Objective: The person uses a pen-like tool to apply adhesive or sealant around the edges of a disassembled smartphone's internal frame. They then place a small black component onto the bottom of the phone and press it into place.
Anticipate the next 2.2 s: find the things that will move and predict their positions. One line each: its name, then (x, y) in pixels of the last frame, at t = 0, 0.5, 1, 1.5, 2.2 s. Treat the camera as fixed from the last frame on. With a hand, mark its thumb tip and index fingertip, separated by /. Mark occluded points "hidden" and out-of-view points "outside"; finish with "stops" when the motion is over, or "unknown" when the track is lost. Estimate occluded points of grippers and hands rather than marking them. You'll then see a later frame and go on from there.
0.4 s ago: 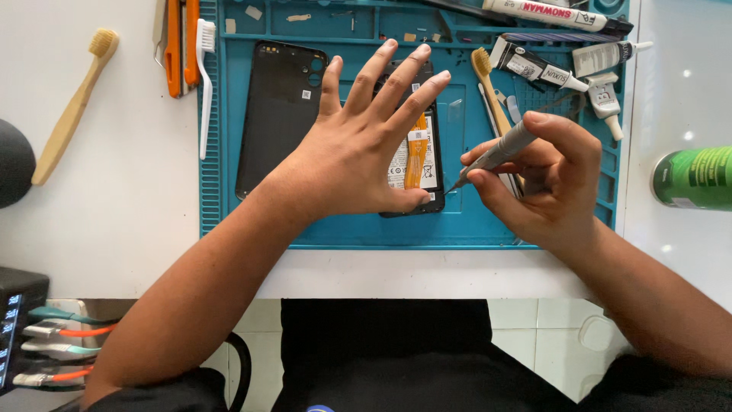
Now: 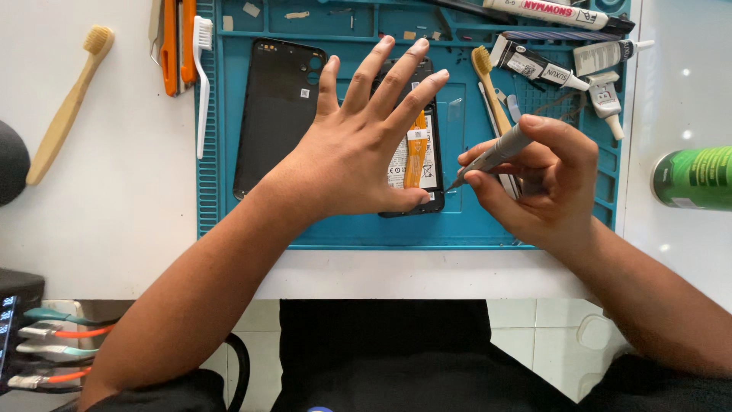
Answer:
gray precision screwdriver: (496, 152) (497, 153) (496, 158) (487, 175) (478, 194)
right hand: (470, 185)/(523, 128) (471, 184)/(523, 133) (472, 186)/(524, 143) (469, 203)/(512, 161) (452, 217)/(495, 189)

